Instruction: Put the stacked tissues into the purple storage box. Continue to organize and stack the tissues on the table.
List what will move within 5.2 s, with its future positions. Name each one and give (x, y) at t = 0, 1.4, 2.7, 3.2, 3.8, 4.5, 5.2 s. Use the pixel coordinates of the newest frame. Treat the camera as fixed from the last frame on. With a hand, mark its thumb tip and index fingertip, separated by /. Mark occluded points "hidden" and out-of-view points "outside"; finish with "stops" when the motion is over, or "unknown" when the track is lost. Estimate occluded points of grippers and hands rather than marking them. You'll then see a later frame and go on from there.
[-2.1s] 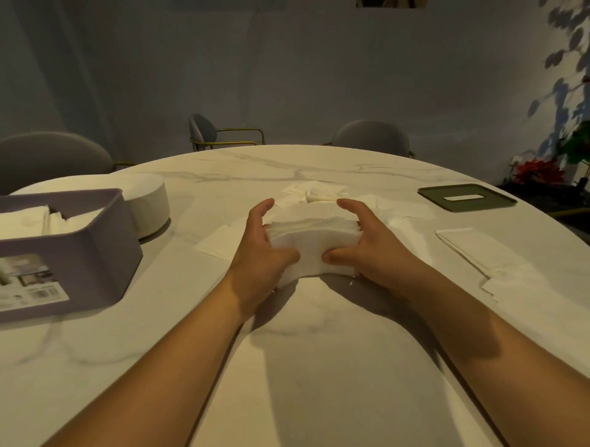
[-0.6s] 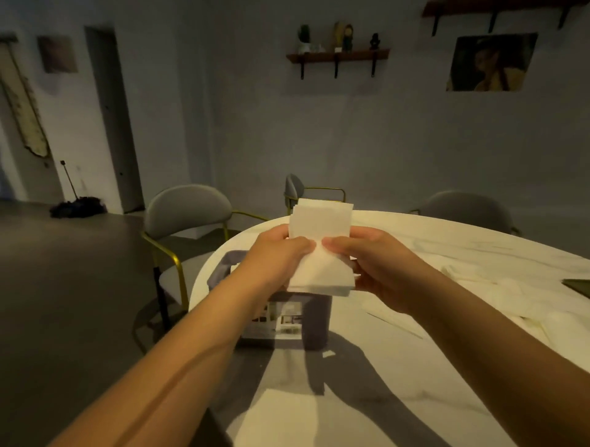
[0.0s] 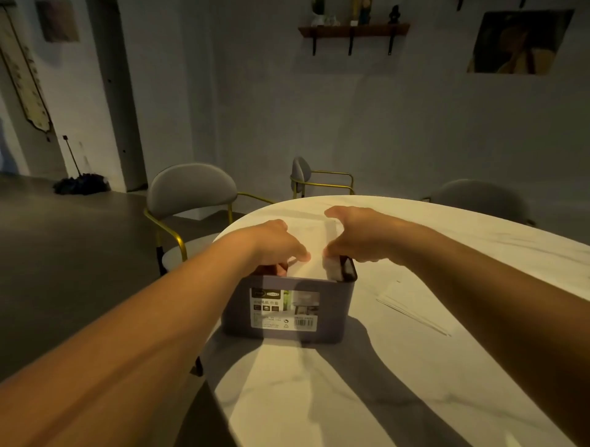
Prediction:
stack of folded white tissues: outside outside outside outside outside (561, 314) (566, 340)
left hand: (310, 255)/(293, 235) (476, 279)/(461, 268) (526, 323)/(530, 317) (520, 313)/(538, 311) (510, 292)/(524, 287) (529, 283)/(567, 305) (506, 287)/(559, 311)
right hand: (319, 251)/(318, 219) (485, 297)/(468, 292) outside outside outside (550, 320)/(518, 300) (558, 309)/(534, 294)

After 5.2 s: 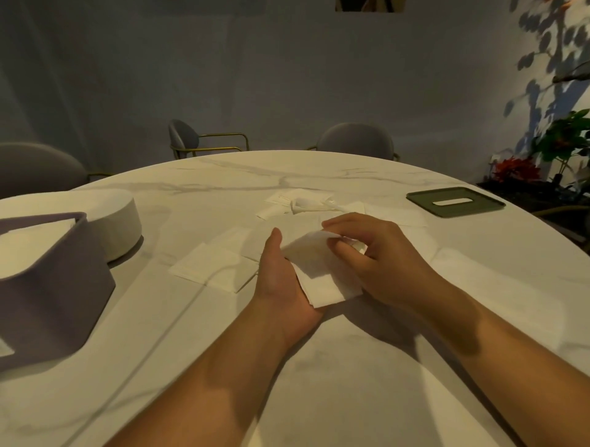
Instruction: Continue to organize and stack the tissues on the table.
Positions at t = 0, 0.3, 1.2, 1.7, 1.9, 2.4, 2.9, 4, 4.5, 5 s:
stack of folded white tissues: (321, 267) (315, 263) (302, 268) (307, 272) (308, 273) (315, 275) (315, 275) (323, 284) (310, 267) (316, 268)
small bunch of white tissues: (502, 295) (502, 295) (502, 295) (502, 295) (502, 295) (484, 290) (482, 247) hidden hidden hidden
few folded white tissues: (399, 273) (399, 273) (399, 273) (399, 273) (399, 273) (399, 273) (399, 273) hidden (384, 277) (393, 251)
left hand: (286, 223)/(338, 236) (273, 226)/(327, 234) (271, 226)/(319, 233) (266, 225)/(315, 234) (264, 224)/(313, 237) (271, 216)/(315, 236) (275, 219)/(317, 235) (292, 223)/(335, 232) (273, 225)/(317, 229) (282, 222)/(324, 232)
right hand: (328, 235)/(314, 223) (337, 226)/(324, 216) (312, 287)/(296, 265) (338, 252)/(326, 253) (438, 221)/(440, 221) (447, 281)/(446, 259) (486, 220)/(486, 227) (330, 265)/(314, 253) (372, 294)/(367, 266) (381, 250)/(376, 255)

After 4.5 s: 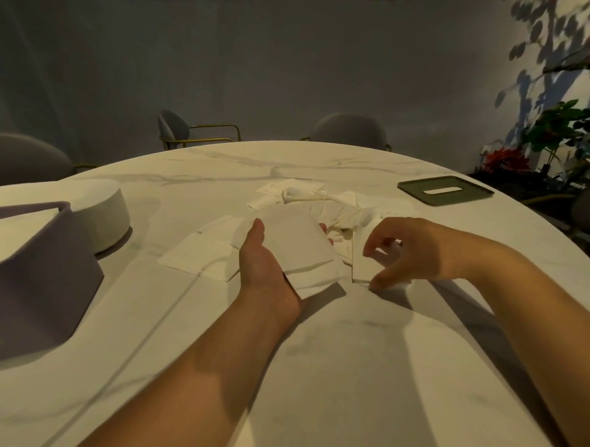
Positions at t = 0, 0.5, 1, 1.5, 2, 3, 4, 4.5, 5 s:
stack of folded white tissues: (300, 253) (305, 253) (308, 256) (310, 256) (309, 256) (315, 268) (322, 241) stops
few folded white tissues: (373, 263) (382, 238) (387, 216) (390, 215) (417, 204) hidden hidden hidden hidden
left hand: (263, 213)/(307, 217) (273, 210)/(315, 220) (273, 209)/(314, 216) (278, 207)/(317, 217) (279, 207)/(311, 218) (303, 215)/(326, 222) (308, 235)/(281, 198) (294, 218)/(294, 204) (269, 214)/(279, 212)
right hand: (362, 281)/(358, 253) (371, 237)/(366, 242) (401, 214)/(387, 219) (391, 212)/(380, 210) (452, 177)/(409, 186) (308, 252)/(285, 240) (331, 228)/(331, 197) (333, 233)/(343, 187) (331, 236)/(338, 197)

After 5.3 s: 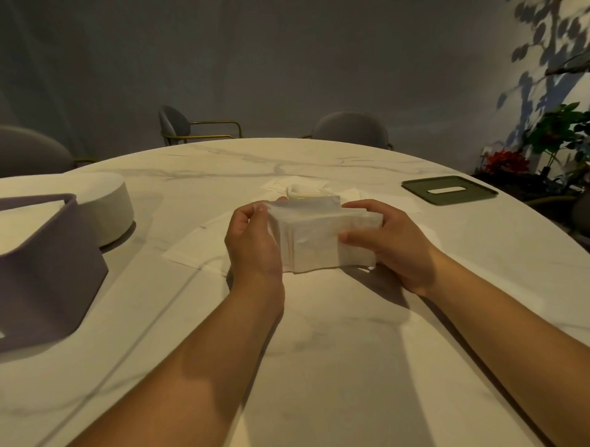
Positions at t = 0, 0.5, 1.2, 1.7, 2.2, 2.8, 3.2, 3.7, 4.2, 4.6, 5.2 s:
stack of folded white tissues: (323, 238) (358, 226) (330, 234) (334, 230) (331, 240) (328, 239) (332, 237) (324, 238) (326, 237) (325, 238) (352, 257)
left hand: (259, 203)/(273, 199) (227, 204)/(239, 198) (292, 206)/(306, 200) (329, 218)/(298, 183) (301, 200)/(302, 193) (283, 213)/(290, 209) (332, 232)/(306, 183) (300, 230)/(285, 190) (307, 232)/(288, 192) (311, 237)/(290, 192) (334, 252)/(335, 216)
right hand: (337, 229)/(339, 206) (364, 223)/(358, 193) (343, 214)/(328, 205) (344, 214)/(342, 203) (332, 231)/(339, 195) (335, 224)/(342, 190) (331, 232)/(344, 182) (346, 240)/(339, 197) (362, 213)/(358, 219) (363, 208)/(364, 208) (414, 201)/(418, 189)

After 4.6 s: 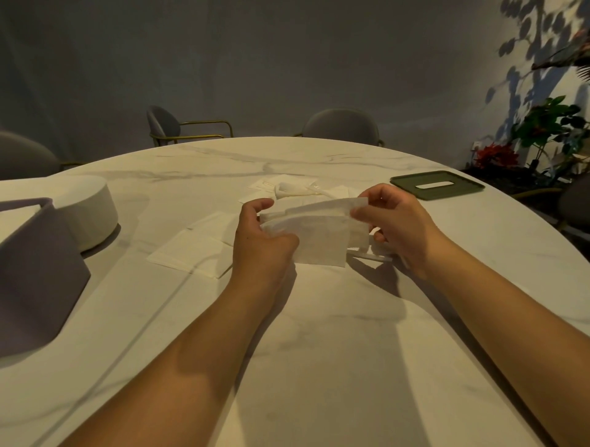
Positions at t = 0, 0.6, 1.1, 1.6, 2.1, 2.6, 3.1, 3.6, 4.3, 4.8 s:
stack of folded white tissues: (312, 237) (338, 255) (336, 256) (336, 254) (325, 244) (317, 239) (318, 240) (325, 233) (343, 259) (308, 262)
left hand: (298, 236)/(275, 191) (320, 250)/(319, 214) (328, 250)/(318, 226) (315, 248)/(301, 208) (303, 237)/(302, 222) (290, 233)/(288, 198) (298, 234)/(288, 194) (303, 237)/(291, 199) (340, 242)/(338, 227) (294, 245)/(281, 210)
right hand: (349, 205)/(350, 205) (400, 197)/(404, 185) (331, 223)/(329, 223) (334, 222)/(332, 225) (337, 222)/(335, 208) (333, 223)/(335, 198) (330, 227)/(334, 203) (339, 209)/(345, 176) (336, 218)/(341, 193) (313, 254)/(305, 258)

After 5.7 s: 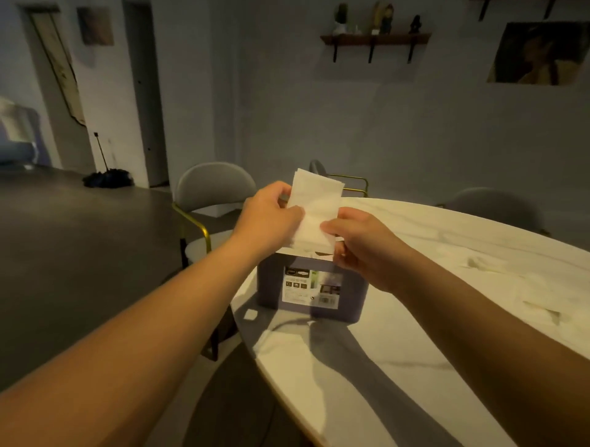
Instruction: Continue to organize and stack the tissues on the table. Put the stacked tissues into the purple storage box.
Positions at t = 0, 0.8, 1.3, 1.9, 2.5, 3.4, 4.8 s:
stack of folded white tissues: (313, 212) (296, 241) (299, 245) (287, 243) stops
folded white tissue: hidden hidden hidden hidden (457, 292) (533, 308) (502, 338)
left hand: (303, 201)/(301, 191) (290, 245)/(287, 209) (290, 246)/(298, 238) (454, 277)/(442, 274) (446, 293)/(431, 276) (474, 288)/(486, 282) (491, 296)/(516, 317)
right hand: (317, 223)/(315, 224) (304, 246)/(312, 256) (327, 216)/(328, 222) (474, 270)/(469, 274) (475, 308)/(457, 296) (554, 286)/(561, 286) (564, 278)/(557, 288)

